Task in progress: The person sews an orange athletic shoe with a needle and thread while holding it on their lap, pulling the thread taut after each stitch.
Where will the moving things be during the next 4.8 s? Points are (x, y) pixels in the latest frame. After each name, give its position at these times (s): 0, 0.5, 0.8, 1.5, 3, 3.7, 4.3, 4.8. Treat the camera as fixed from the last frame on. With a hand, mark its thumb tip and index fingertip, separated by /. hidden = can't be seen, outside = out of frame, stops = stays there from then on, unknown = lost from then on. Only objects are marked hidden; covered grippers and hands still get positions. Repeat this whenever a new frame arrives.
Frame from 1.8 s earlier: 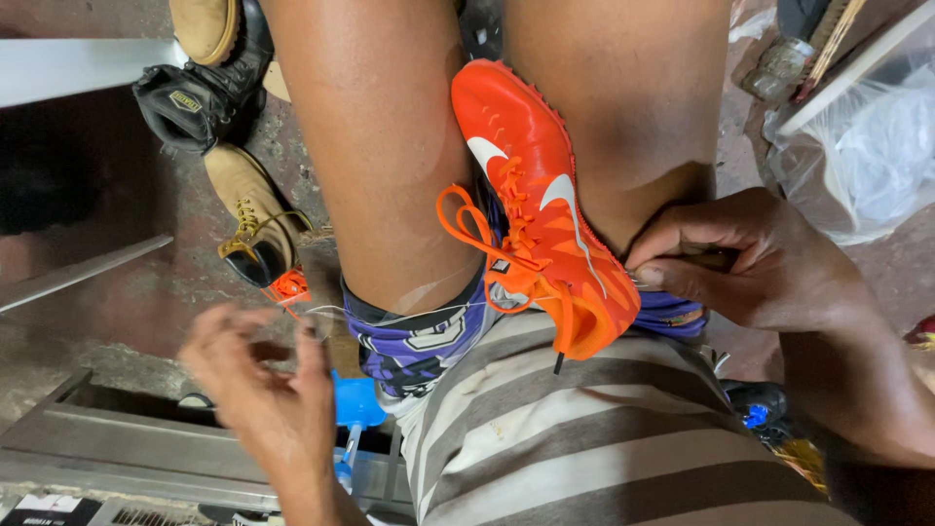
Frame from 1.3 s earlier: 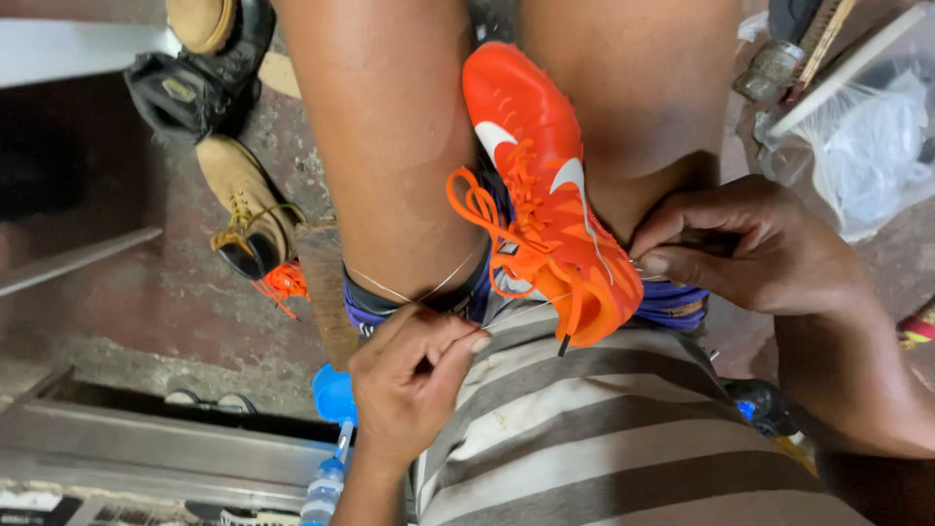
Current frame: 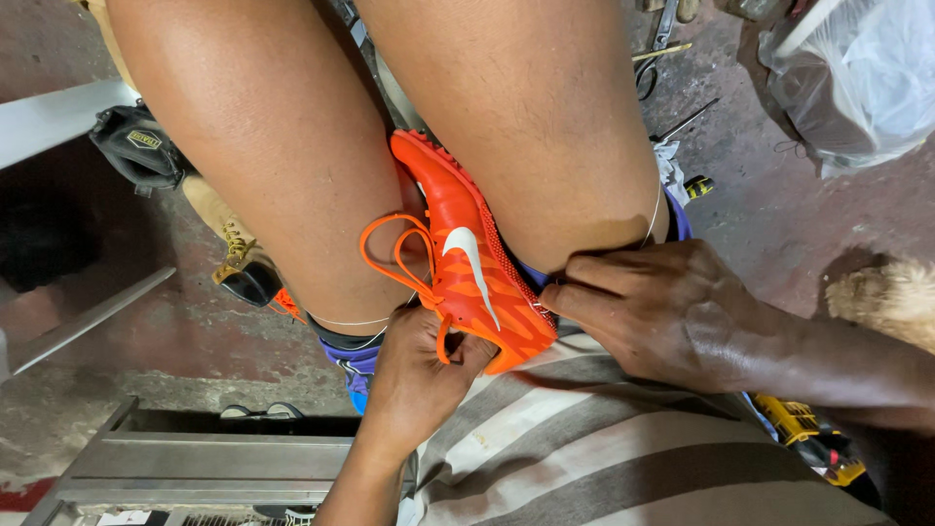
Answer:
orange spiked athletic shoe: (470, 256) (468, 258) (467, 263) (448, 245) (456, 236) (453, 235) (458, 244) (452, 244)
sewing awl with brass-colored handle: (562, 302) (556, 304) (598, 292) hidden (571, 330) (579, 330) (628, 306) hidden
white sewing thread: (358, 323) (366, 326) (561, 299) (565, 304) (553, 328) (543, 332) (547, 346) (605, 255)
left hand: (485, 335)/(478, 342) (482, 347)/(470, 352) (485, 338)/(480, 333) (543, 325)/(544, 294) (505, 309)/(503, 306) (496, 315)/(500, 265) (549, 364)/(544, 260) (556, 366)/(526, 233)
right hand: (593, 315)/(553, 295) (578, 334)/(572, 297) (578, 319)/(633, 284) (591, 318)/(627, 289) (575, 340)/(588, 321) (555, 356)/(553, 318) (581, 338)/(580, 326) (642, 235)/(640, 207)

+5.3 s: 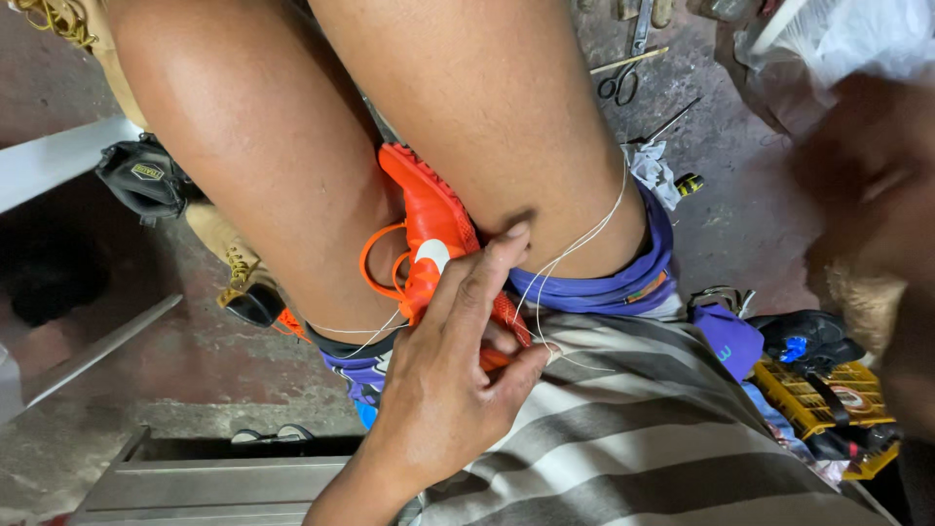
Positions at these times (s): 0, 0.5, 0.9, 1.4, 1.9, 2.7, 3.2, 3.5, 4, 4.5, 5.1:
orange spiked athletic shoe: (438, 240) (436, 232) (437, 227) (475, 250) (476, 242) (472, 257) (467, 248) (459, 242) (467, 261) stops
sewing awl with brass-colored handle: hidden hidden hidden (562, 304) (580, 293) (572, 303) (562, 295) (552, 294) (555, 303) (559, 313) (595, 271)
white sewing thread: (573, 248) (556, 256) (563, 248) (365, 337) (500, 317) (360, 343) (384, 338) (366, 338) (588, 243) (362, 311) (356, 303)
left hand: (549, 362)/(509, 229) (545, 353)/(492, 214) (524, 353)/(498, 248) (435, 354)/(425, 341) (405, 324)/(383, 322) (474, 334)/(460, 314) (359, 375)/(359, 414) (345, 371)/(345, 376) (489, 331)/(468, 338) (471, 341)/(450, 377) (485, 333)/(480, 305)
right hand: (613, 304)/(598, 272) (722, 126)/(729, 73) (579, 324)/(541, 284) (529, 359)/(516, 258) (533, 343)/(528, 249) (522, 354)/(509, 258) (514, 354)/(495, 276) (511, 357)/(492, 265) (600, 359)/(556, 230) (563, 341)/(566, 321) (581, 291)/(590, 318)

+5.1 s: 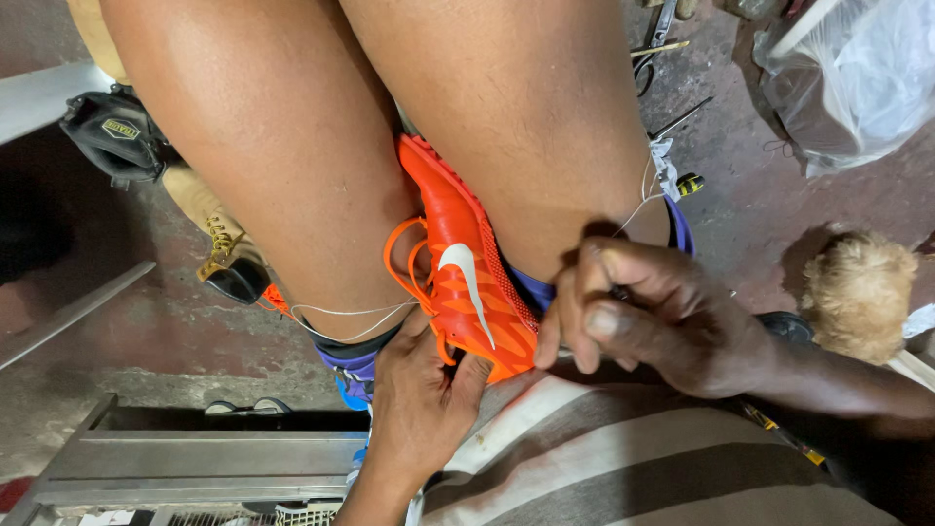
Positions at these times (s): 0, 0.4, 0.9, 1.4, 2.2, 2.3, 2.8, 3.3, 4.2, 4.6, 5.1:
orange spiked athletic shoe: (466, 266) (473, 278) (459, 256) (453, 249) (445, 252) (446, 254) (452, 249) (453, 251) (458, 258) (493, 253) (474, 255)
sewing awl with brass-colored handle: (617, 294) (579, 308) (564, 305) (548, 327) (556, 336) (560, 342) (559, 337) hidden hidden (634, 301) (607, 312)
white sewing thread: (355, 310) (365, 333) (597, 254) (597, 254) (597, 254) (597, 254) (597, 254) (597, 254) (597, 254) (330, 391) (382, 439)
left hand: (483, 342)/(480, 312) (492, 364)/(483, 352) (499, 338)/(490, 322) (489, 341)/(486, 322) (487, 339)/(484, 326) (487, 338)/(485, 327) (491, 334)/(486, 325) (491, 336)/(481, 329) (457, 370)/(449, 361) (247, 431)/(196, 418) (365, 436)/(384, 431)
right hand: (603, 315)/(606, 341) (544, 313)/(563, 326) (591, 284)/(574, 320) (602, 343)/(567, 321) (577, 337)/(526, 312) (581, 342)/(529, 313) (583, 344)/(530, 310) (586, 350)/(534, 310) (541, 332)/(539, 325) (588, 313)/(576, 297) (567, 326)/(550, 302)

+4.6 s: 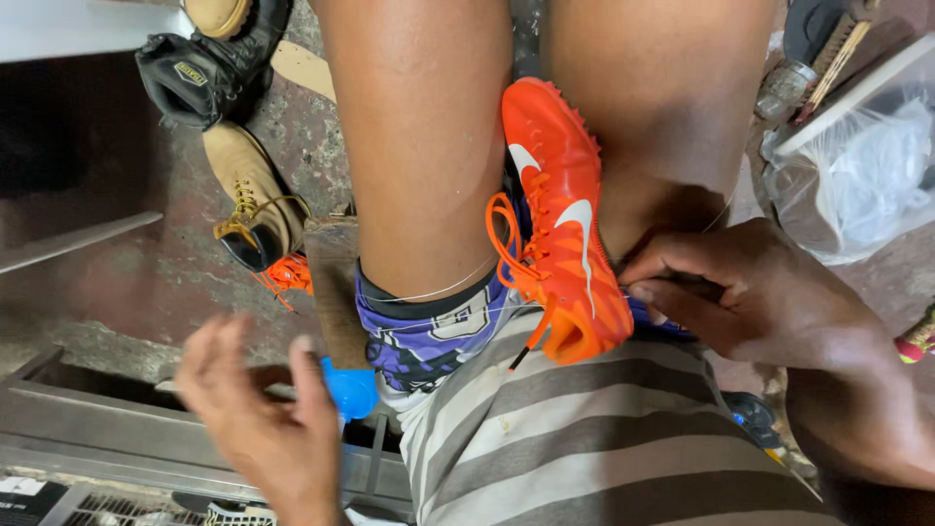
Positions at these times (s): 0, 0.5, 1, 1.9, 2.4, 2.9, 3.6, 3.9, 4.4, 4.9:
orange spiked athletic shoe: (565, 222) (556, 214) (555, 243) (544, 240) (553, 227) (552, 196) (542, 200) (549, 197) stops
sewing awl with brass-colored handle: (687, 283) (666, 286) hidden hidden hidden hidden (741, 278) (711, 305) hidden hidden
white sewing thread: (424, 300) (474, 346) (455, 287) (648, 238) (611, 284) (658, 231) (651, 281) (653, 298) (649, 248) (670, 223)
left hand: (299, 349)/(254, 325) (429, 363)/(445, 364) (541, 313)/(545, 298) (541, 325)/(537, 310) (472, 328)/(460, 304) (625, 291)/(631, 266) (576, 281)/(608, 218) (596, 299)/(624, 214) (636, 351)/(631, 207) (635, 329)/(626, 197)
right hand: (642, 291)/(629, 277) (626, 296)/(613, 272) (625, 316)/(612, 305) (615, 315)/(645, 281) (667, 305)/(686, 283) (666, 308)/(639, 273) (690, 310)/(690, 288) (665, 335)/(661, 325) (812, 155)/(799, 137) (650, 313)/(627, 265)

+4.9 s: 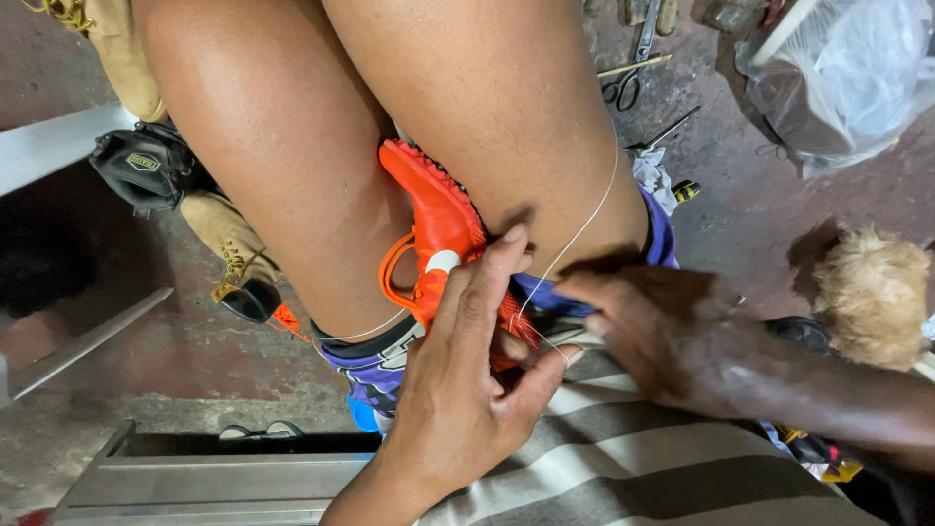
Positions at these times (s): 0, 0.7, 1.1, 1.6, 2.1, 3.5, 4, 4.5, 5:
orange spiked athletic shoe: (447, 241) (478, 256) (487, 254) (493, 246) (482, 245) (471, 264) (472, 270) (464, 257) (451, 253)
sewing awl with brass-colored handle: hidden (578, 314) (585, 310) (588, 302) (575, 306) (639, 288) (573, 286) (570, 268) hidden
white sewing thread: (562, 254) (386, 335) (421, 330) (376, 325) (389, 322) (560, 313) (620, 215) (620, 215) (525, 274)
left hand: (559, 362)/(514, 236) (439, 351)/(420, 349) (431, 343)/(393, 333) (417, 345)/(399, 334) (417, 372)/(380, 422) (478, 343)/(460, 329) (487, 349)/(480, 321) (506, 350)/(486, 324) (479, 329)/(476, 311)
right hand: (598, 323)/(567, 278) (532, 369)/(524, 273) (535, 364)/(526, 269) (539, 357)/(533, 267) (526, 353)/(514, 267) (586, 309)/(604, 312) (548, 301)/(573, 319) (561, 281)/(560, 308) (576, 313)/(548, 292)

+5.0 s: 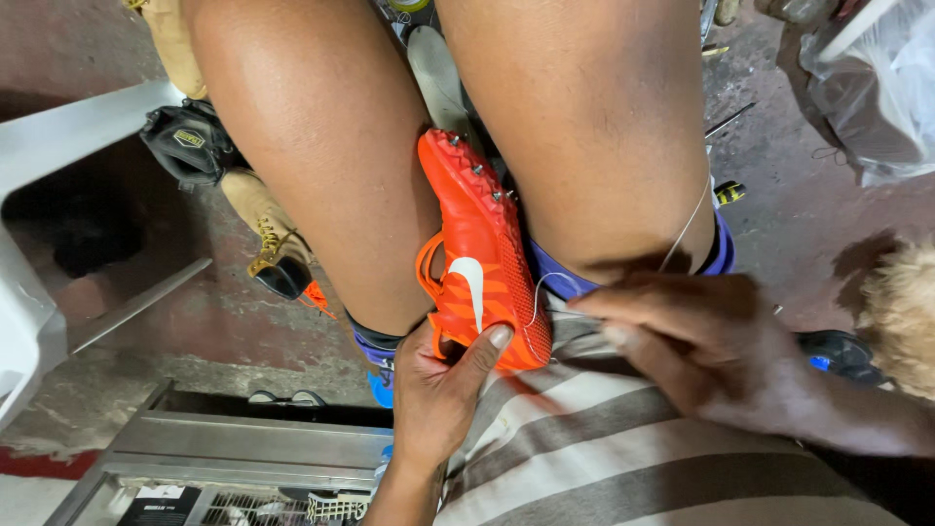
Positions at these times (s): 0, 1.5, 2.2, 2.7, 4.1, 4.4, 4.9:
orange spiked athletic shoe: (481, 251) (503, 246) (501, 267) (502, 254) (498, 269) (497, 279) (493, 257)
sewing awl with brass-colored handle: hidden hidden (578, 325) (611, 311) (556, 318) (609, 317) (609, 313)
white sewing thread: (555, 278) (649, 252) (401, 348) (430, 402) (639, 241) (580, 326) (556, 310)
left hand: (505, 330)/(502, 311) (527, 325)/(521, 310) (365, 382)/(350, 370) (382, 440)/(398, 422) (493, 355)/(497, 333) (498, 360)/(497, 346) (571, 375)/(560, 342)
right hand: (606, 321)/(579, 298) (587, 349)/(557, 308) (575, 334)/(564, 317) (577, 321)/(564, 303) (596, 348)/(582, 313) (590, 344)/(641, 303) (609, 328)/(651, 311)

